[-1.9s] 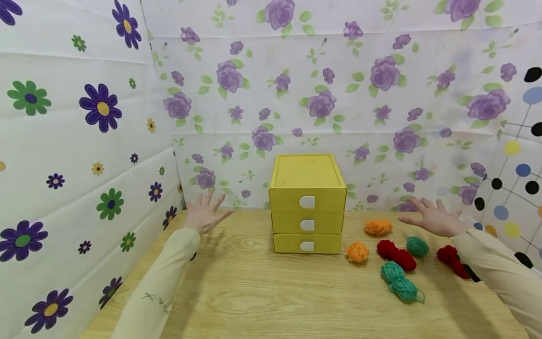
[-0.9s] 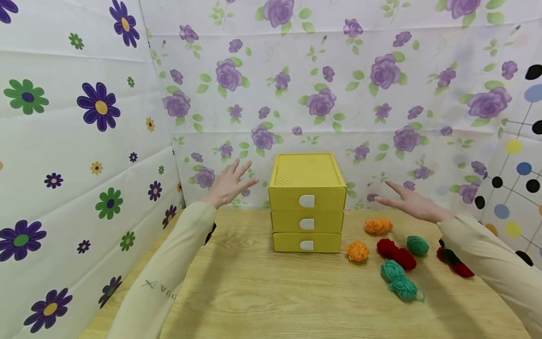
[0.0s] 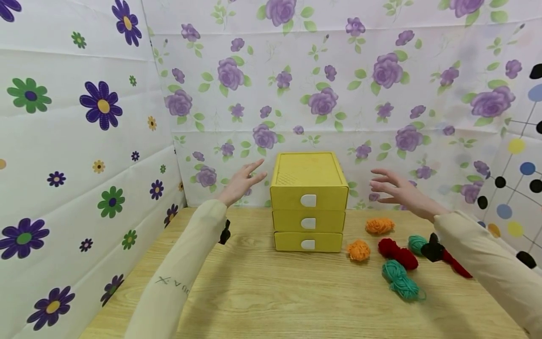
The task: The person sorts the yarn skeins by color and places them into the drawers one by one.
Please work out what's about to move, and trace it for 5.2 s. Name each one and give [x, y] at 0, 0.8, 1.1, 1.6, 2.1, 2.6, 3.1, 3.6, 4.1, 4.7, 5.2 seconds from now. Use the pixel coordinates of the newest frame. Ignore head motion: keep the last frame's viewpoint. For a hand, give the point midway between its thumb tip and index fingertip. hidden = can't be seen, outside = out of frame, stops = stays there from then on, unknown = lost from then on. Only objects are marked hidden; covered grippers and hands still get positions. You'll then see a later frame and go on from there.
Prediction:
left hand: [262, 166] [272, 171] stops
right hand: [367, 177] [350, 182] [345, 184] [333, 190] [324, 197] [316, 199] [314, 199] [313, 198] [313, 200] [314, 204] [315, 209]

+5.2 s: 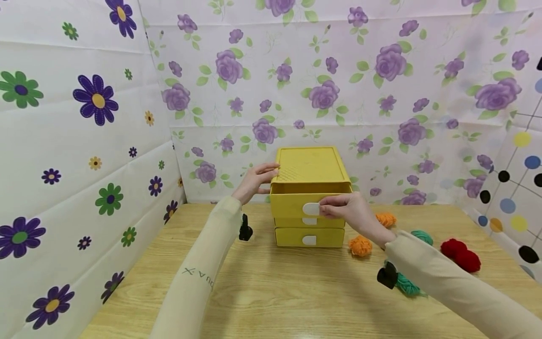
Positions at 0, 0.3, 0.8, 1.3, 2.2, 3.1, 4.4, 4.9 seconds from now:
right hand: [317, 205] [318, 207] [319, 211] [320, 213] [357, 198] [366, 195] [354, 236] [352, 242]

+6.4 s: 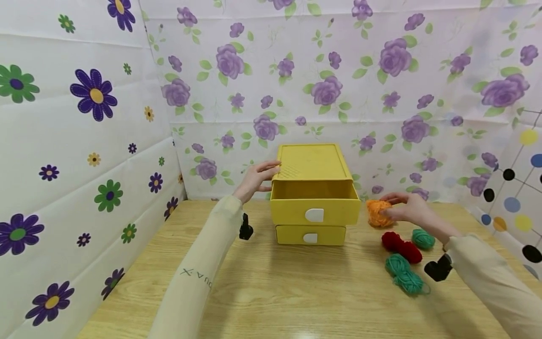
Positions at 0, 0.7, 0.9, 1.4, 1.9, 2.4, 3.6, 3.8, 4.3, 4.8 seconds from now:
round orange yarn ball: [379, 209] [380, 192] [379, 189] [375, 182] [366, 176] [348, 173] [305, 176] [300, 178] [292, 197] [292, 197]
right hand: [374, 205] [376, 190] [375, 187] [371, 178] [361, 173] [343, 171] [301, 175] [296, 177] [289, 178] [297, 168]

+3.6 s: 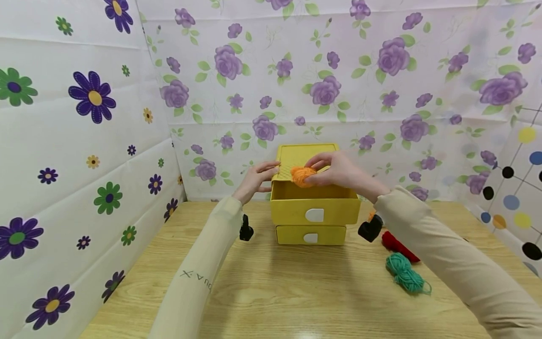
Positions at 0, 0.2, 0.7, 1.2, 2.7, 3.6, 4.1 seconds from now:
round orange yarn ball: [304, 176] [299, 178] [291, 197] stops
right hand: [301, 175] [296, 177] [289, 178] [296, 168] [354, 151] [369, 185] [377, 197]

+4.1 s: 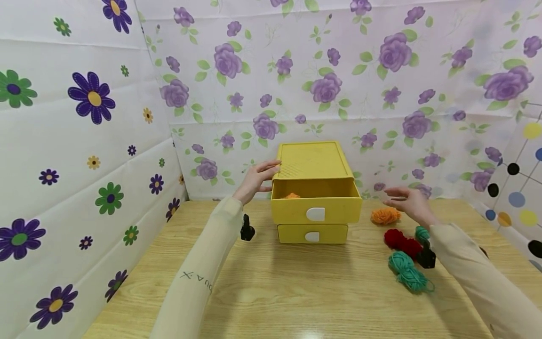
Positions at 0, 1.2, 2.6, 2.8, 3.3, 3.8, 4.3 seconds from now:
oblong orange yarn skein: [386, 216] [386, 216] [384, 218] [385, 218] [384, 212] [383, 208] [380, 203]
right hand: [379, 195] [381, 212] [382, 220] [383, 219] [381, 213] [381, 208] [378, 203]

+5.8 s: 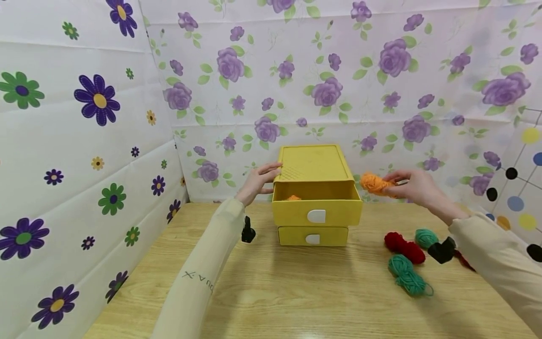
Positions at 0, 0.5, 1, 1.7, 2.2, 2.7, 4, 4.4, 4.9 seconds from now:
oblong orange yarn skein: [376, 185] [374, 178] [358, 175] [337, 179] [329, 183] [322, 196] stops
right hand: [376, 185] [374, 179] [359, 176] [338, 179] [334, 180] [335, 177] [327, 202] [324, 210] [321, 214]

